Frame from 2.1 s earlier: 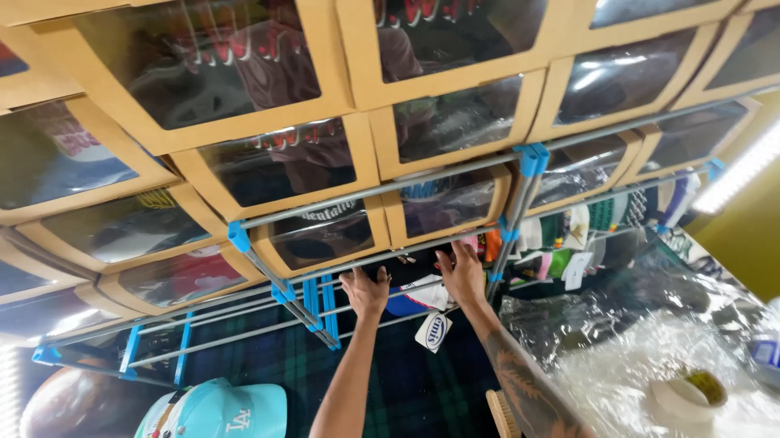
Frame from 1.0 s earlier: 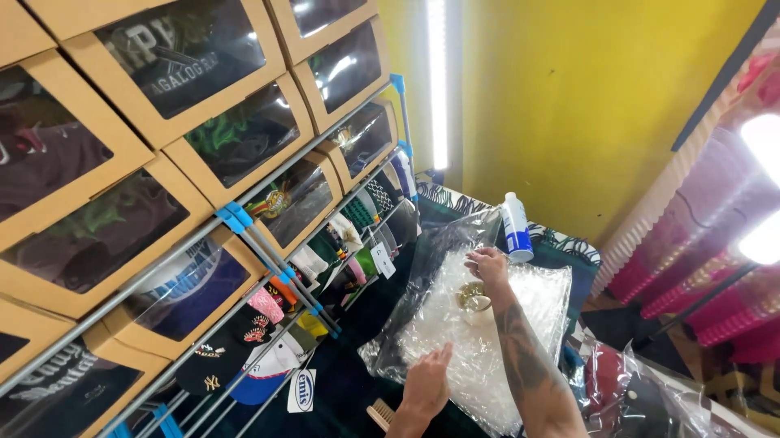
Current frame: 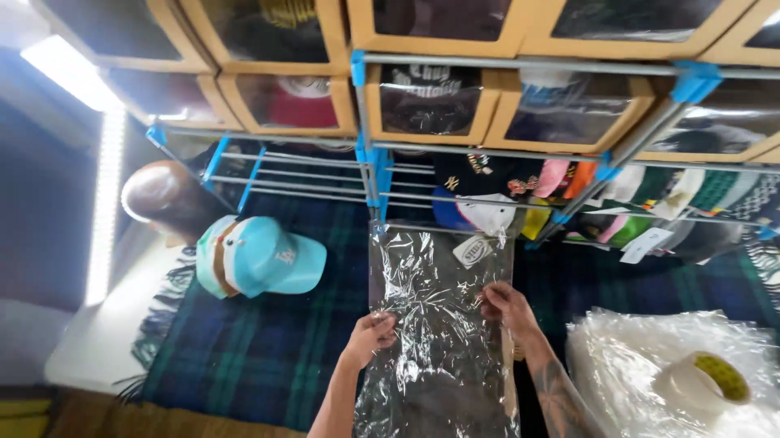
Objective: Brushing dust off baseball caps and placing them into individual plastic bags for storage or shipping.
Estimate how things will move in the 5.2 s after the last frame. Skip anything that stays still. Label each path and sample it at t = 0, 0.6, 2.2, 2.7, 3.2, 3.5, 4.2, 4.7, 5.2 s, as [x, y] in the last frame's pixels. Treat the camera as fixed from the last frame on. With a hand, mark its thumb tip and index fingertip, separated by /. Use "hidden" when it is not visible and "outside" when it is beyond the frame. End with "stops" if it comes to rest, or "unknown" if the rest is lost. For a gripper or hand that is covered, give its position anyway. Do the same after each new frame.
wooden brush: [511, 341] [511, 341] [511, 341] [515, 335] [545, 351] stops
left hand: [395, 317]/[396, 321] [388, 405]/[358, 385] [496, 322]/[493, 294] [472, 359]/[471, 331] [410, 409]/[405, 375] [414, 403]/[413, 372] [430, 402]/[428, 376] [432, 416]/[429, 377] outside/[458, 402]
right hand: [487, 293]/[486, 294] [379, 325]/[375, 303] unknown

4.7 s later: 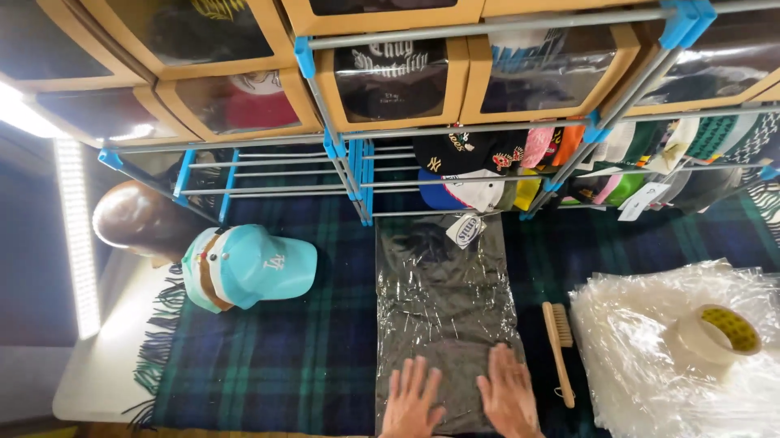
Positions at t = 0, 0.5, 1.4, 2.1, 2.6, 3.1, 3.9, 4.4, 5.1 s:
clear plastic bag: [447, 322] [447, 322] [447, 322] [469, 328] [474, 308] [471, 309] [459, 317] [472, 312] [473, 301]
left hand: [446, 407]/[440, 369] [467, 430]/[472, 394] [444, 405]/[443, 368] [395, 395]/[410, 385] [372, 352]/[376, 298] [392, 325]/[393, 335] [396, 324]/[389, 312] [444, 290]/[435, 265] [457, 289]/[459, 265]
right hand: [480, 377]/[494, 348] [479, 268]/[492, 249] [482, 304]/[494, 278] [559, 392]/[514, 359] [515, 364]/[502, 367] [524, 348]/[514, 359] [521, 340]/[523, 357] [521, 347]/[524, 357] [462, 287]/[475, 267]

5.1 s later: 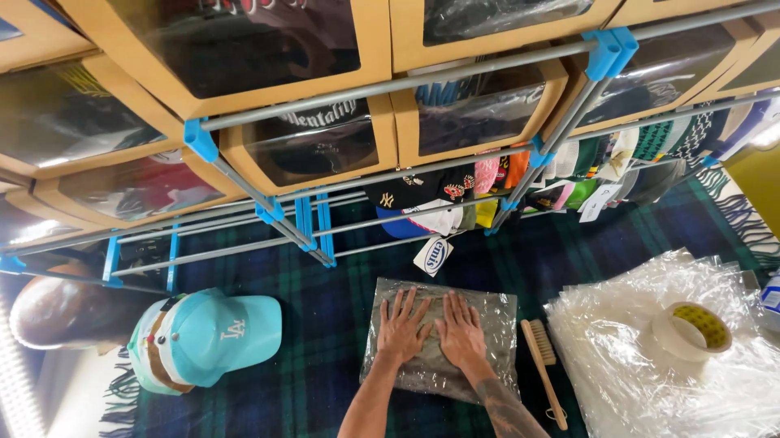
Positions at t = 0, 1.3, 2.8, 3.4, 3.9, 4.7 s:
clear plastic bag: [441, 341] [441, 341] [441, 341] [447, 344] [440, 373] [440, 373]
left hand: [431, 323]/[429, 296] [391, 348]/[378, 320] [450, 368]/[449, 332] [384, 360]/[364, 345] [425, 387]/[416, 360] [429, 357]/[424, 330]
right hand: [436, 317]/[447, 293] [410, 338]/[421, 311] [434, 341]/[440, 315] [490, 350]/[514, 327] [426, 387]/[425, 357] [426, 355]/[425, 327]

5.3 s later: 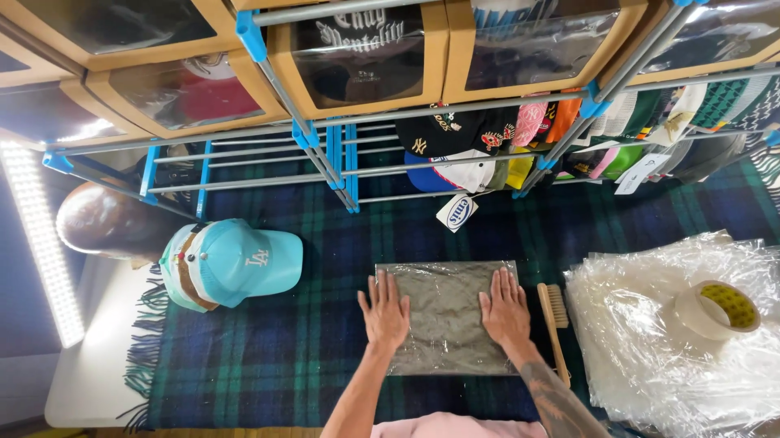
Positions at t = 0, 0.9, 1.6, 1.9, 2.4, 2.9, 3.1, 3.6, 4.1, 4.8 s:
clear plastic bag: [447, 318] [447, 318] [447, 318] [447, 318] [450, 273] [446, 295] [447, 298] [444, 303] [441, 310] [695, 175]
left hand: [410, 297]/[394, 274] [419, 326]/[405, 299] [409, 287]/[395, 265] [394, 323]/[368, 304] [383, 282]/[374, 279] [374, 296]/[374, 306] [374, 299]/[374, 309] [375, 299]/[375, 316] [379, 322]/[379, 341] [545, 205]/[553, 223]
right hand: [475, 294]/[491, 270] [466, 320]/[478, 292] [485, 278]/[498, 255] [497, 312]/[526, 295] [503, 270]/[513, 269] [519, 281]/[517, 294] [516, 285]/[517, 297] [520, 283]/[511, 299] [508, 297]/[509, 313] outside

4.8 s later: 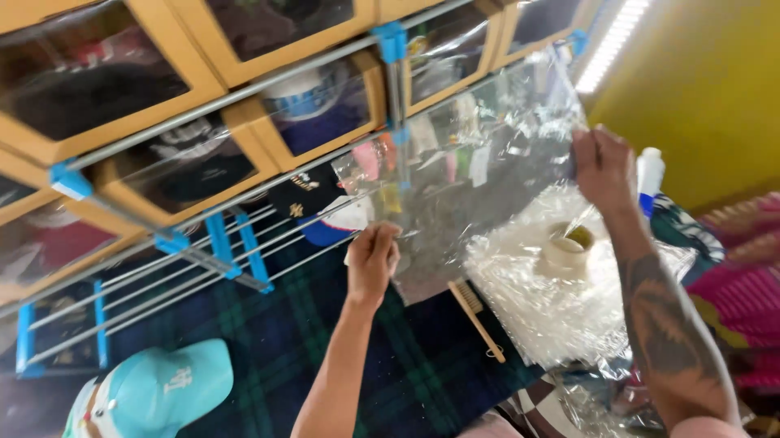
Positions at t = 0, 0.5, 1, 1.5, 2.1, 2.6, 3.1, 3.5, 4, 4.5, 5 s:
clear plastic bag: [463, 170] [547, 189] [574, 230] hidden hidden hidden hidden hidden hidden hidden hidden
roll of packing tape: [567, 247] [567, 247] outside [577, 246] [583, 241] stops
stack of clear plastic bags: [561, 280] [561, 280] [561, 280] [561, 280] [561, 280] [566, 281] [569, 284] [560, 275] [564, 274] [568, 258] [568, 258]
left hand: [388, 228]/[400, 239] [487, 231]/[497, 237] [507, 257]/[519, 262] [522, 271]/[488, 252] [582, 302]/[544, 269] [524, 244]/[507, 227] [534, 245]/[521, 232] [527, 240]/[517, 221] [520, 240]/[501, 216] [563, 287]/[532, 254] [567, 297]/[539, 260]
right hand: [576, 132]/[581, 157] [609, 239]/[623, 228] [738, 252]/[743, 256] [590, 249]/[593, 231] [619, 244]/[637, 234] [627, 272]/[649, 306] [636, 302]/[648, 324] [608, 282]/[630, 308] [606, 278]/[632, 299] [591, 274]/[613, 263] [592, 276]/[617, 266]

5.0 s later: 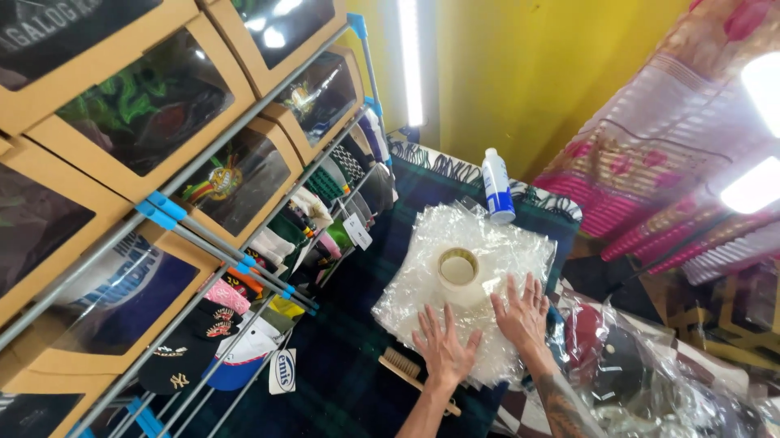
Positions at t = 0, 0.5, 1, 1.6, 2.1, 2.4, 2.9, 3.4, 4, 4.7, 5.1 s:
black cap in a plastic bag: [622, 363] [622, 363] [622, 363] [630, 376] [640, 361] [485, 353] [338, 419] outside outside outside outside
left hand: [479, 327]/[444, 301] [511, 324]/[484, 299] [622, 388]/[608, 356] [620, 378]/[602, 370] [606, 347]/[610, 335] [424, 344]/[430, 320] [291, 370]/[299, 358] [296, 373]/[286, 364] [305, 375]/[300, 381] outside outside
right hand: [493, 292]/[509, 271] [538, 301]/[553, 279] [686, 392]/[693, 385] [664, 388]/[658, 392] [669, 383]/[658, 377] [532, 402]/[541, 408] outside [332, 391]/[342, 359] outside outside outside

